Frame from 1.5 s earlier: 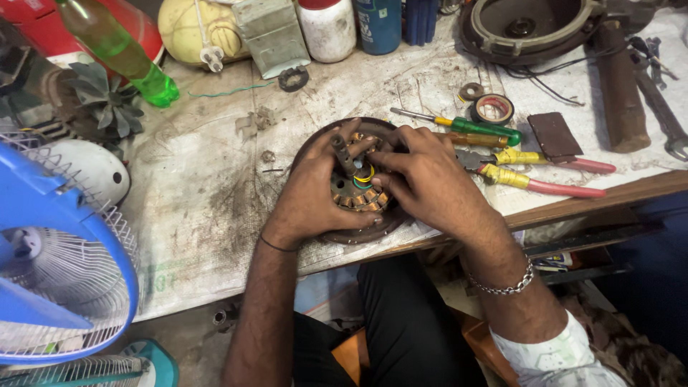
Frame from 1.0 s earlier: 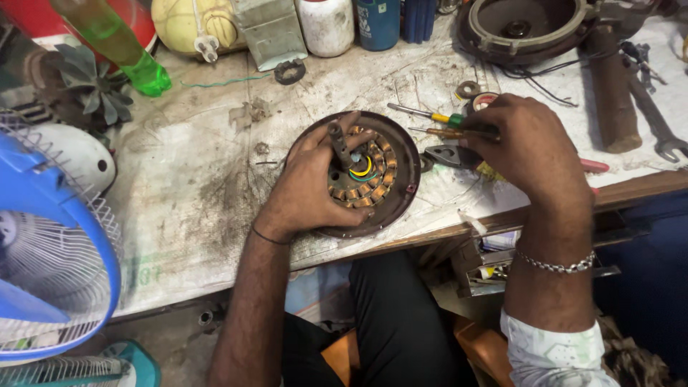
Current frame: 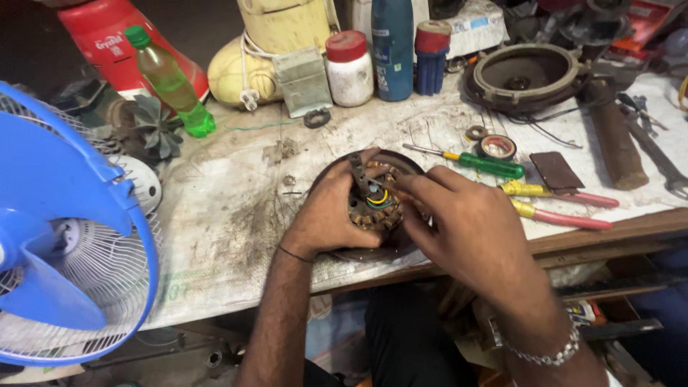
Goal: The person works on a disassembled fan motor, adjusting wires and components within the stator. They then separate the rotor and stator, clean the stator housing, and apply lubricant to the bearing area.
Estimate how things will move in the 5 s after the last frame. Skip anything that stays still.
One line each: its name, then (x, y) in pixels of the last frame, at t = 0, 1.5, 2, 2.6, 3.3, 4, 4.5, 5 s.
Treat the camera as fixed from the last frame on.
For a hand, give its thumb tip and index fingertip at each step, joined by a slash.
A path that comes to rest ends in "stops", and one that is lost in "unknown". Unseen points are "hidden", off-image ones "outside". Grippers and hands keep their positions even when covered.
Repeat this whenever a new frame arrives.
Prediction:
amber-handled screwdriver: (396, 187) hidden (397, 188) hidden hidden (402, 185) (408, 179) (401, 187)
left hand: (377, 239)/(384, 169) (383, 238)/(388, 169) (385, 237)/(387, 161) (387, 239)/(391, 161) (389, 238)/(390, 160) (392, 234)/(390, 160) (393, 237)/(390, 159) (387, 233)/(384, 160)
right hand: (404, 212)/(401, 184) (398, 220)/(387, 194) (404, 186)/(394, 181) (405, 204)/(395, 185) (408, 207)/(397, 184) (414, 188)/(404, 180) (409, 184)/(391, 170) (412, 180)/(399, 179)

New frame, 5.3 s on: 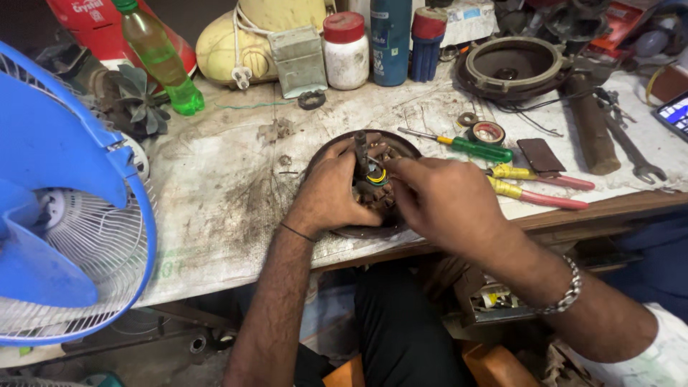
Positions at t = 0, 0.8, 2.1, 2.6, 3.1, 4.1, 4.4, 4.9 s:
amber-handled screwdriver: (387, 170) (398, 170) (393, 165) (402, 161) (398, 166) hidden hidden (402, 182)
right hand: (401, 188)/(393, 166) (408, 164)/(395, 166) (404, 182)/(401, 165) (408, 160)/(396, 158) (408, 178)/(406, 166) (402, 188)/(404, 176) (394, 189)/(396, 182) (406, 170)/(394, 172)

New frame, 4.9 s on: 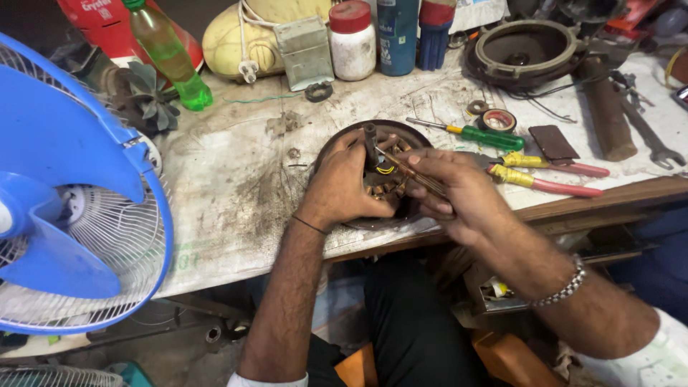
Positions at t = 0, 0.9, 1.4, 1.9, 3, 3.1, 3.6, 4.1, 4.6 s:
copper-wound stator with shaft: (381, 172) (379, 172) (379, 172) (380, 172) (381, 167) (381, 167) (380, 169) (379, 165) (379, 152)
amber-handled screwdriver: (411, 173) (406, 176) (397, 166) (412, 171) hidden hidden hidden hidden hidden
left hand: (391, 207)/(389, 137) (387, 209)/(390, 139) (390, 210)/(390, 137) (388, 205)/(382, 138) (402, 210)/(363, 117) (399, 211)/(365, 117) (389, 209)/(352, 122) (387, 206)/(351, 123) (386, 199)/(340, 118)
right hand: (415, 161)/(402, 163) (408, 163)/(398, 162) (404, 178)/(402, 157) (417, 162)/(405, 163) (404, 212)/(404, 124) (404, 215)/(399, 124) (409, 205)/(389, 129) (402, 203)/(388, 129) (398, 196)/(408, 104)

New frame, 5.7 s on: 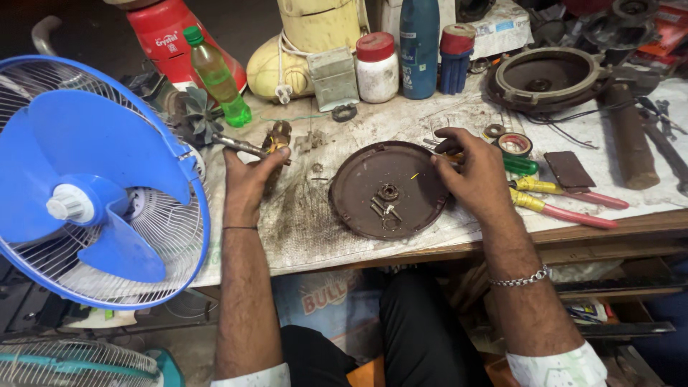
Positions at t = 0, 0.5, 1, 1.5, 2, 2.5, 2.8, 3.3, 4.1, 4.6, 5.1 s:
copper-wound stator with shaft: (274, 148) (271, 158) (271, 159) (266, 170) stops
left hand: (284, 153)/(244, 137) (297, 169)/(239, 149) (305, 161)/(230, 138) (327, 155)/(290, 142) (378, 209)/(388, 197) (374, 211)/(381, 204) (367, 206)/(373, 207) (309, 196)/(312, 191) (283, 213)/(273, 205) (340, 214)/(336, 202) (358, 206)/(352, 198)
right hand: (435, 159)/(440, 134) (439, 159)/(440, 137) (403, 217)/(398, 203) (413, 193)/(417, 180) (406, 223)/(402, 211) (406, 222)/(411, 206) (404, 212)/(410, 200) (393, 186)/(404, 172) (380, 194)/(370, 187) (406, 211)/(392, 201) (373, 205)/(373, 200)

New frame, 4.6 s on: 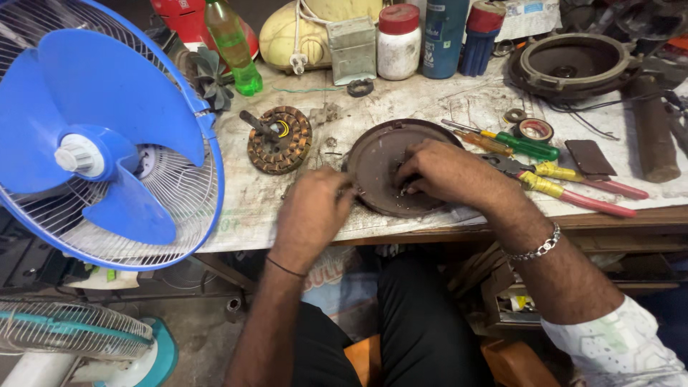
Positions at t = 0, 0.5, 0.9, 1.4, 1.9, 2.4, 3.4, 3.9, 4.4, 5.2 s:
round maroon motor cover: (404, 168) (404, 168) (409, 167) (448, 81) (440, 78) (394, 172) stops
yellow and blue grease packet: hidden hidden hidden hidden hidden hidden hidden (543, 304) (485, 172) (415, 181)
left hand: (347, 192)/(343, 181) (368, 185)/(361, 177) (333, 198)/(326, 195) (332, 192)/(325, 193) (331, 187)/(323, 188) (394, 215)/(381, 198) (393, 200)/(378, 190) (378, 206)/(381, 193) (491, 230)/(455, 147) (418, 200)/(413, 154)
right hand: (413, 195)/(399, 184) (382, 185)/(381, 181) (418, 229)/(406, 209) (496, 74)/(488, 74) (461, 115)/(470, 103) (452, 215)/(438, 197) (498, 304)/(521, 298) (546, 300)/(563, 299) (519, 145)/(489, 158) (446, 145)/(431, 140)

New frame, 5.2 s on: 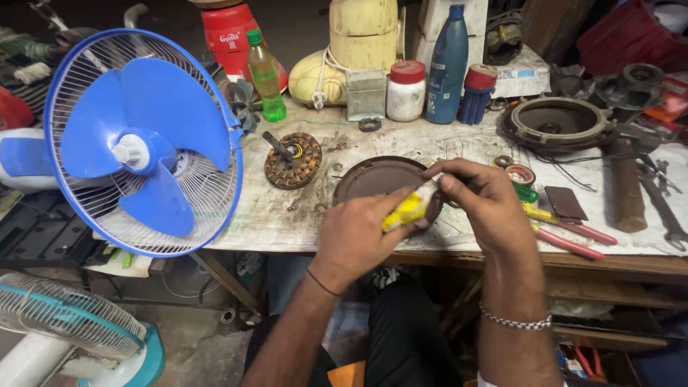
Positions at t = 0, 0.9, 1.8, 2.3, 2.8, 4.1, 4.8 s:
yellow and blue grease packet: (409, 209) (390, 203) (399, 137) (401, 149) stops
tall blue oil bottle: (447, 69) (447, 69) (447, 69) (447, 69) (450, 76) (457, 61) (459, 147)
left hand: (412, 228)/(411, 186) (393, 222)/(400, 194) (407, 141)/(428, 125) (394, 148)/(405, 119) (372, 187)/(359, 169) (368, 182)/(357, 181) (364, 183)/(358, 189)
right hand: (441, 181)/(429, 176) (434, 189)/(424, 177) (460, 189)/(478, 173) (461, 141)/(486, 123) (447, 24)/outside (451, 57)/(487, 23) (481, 197)/(451, 159)

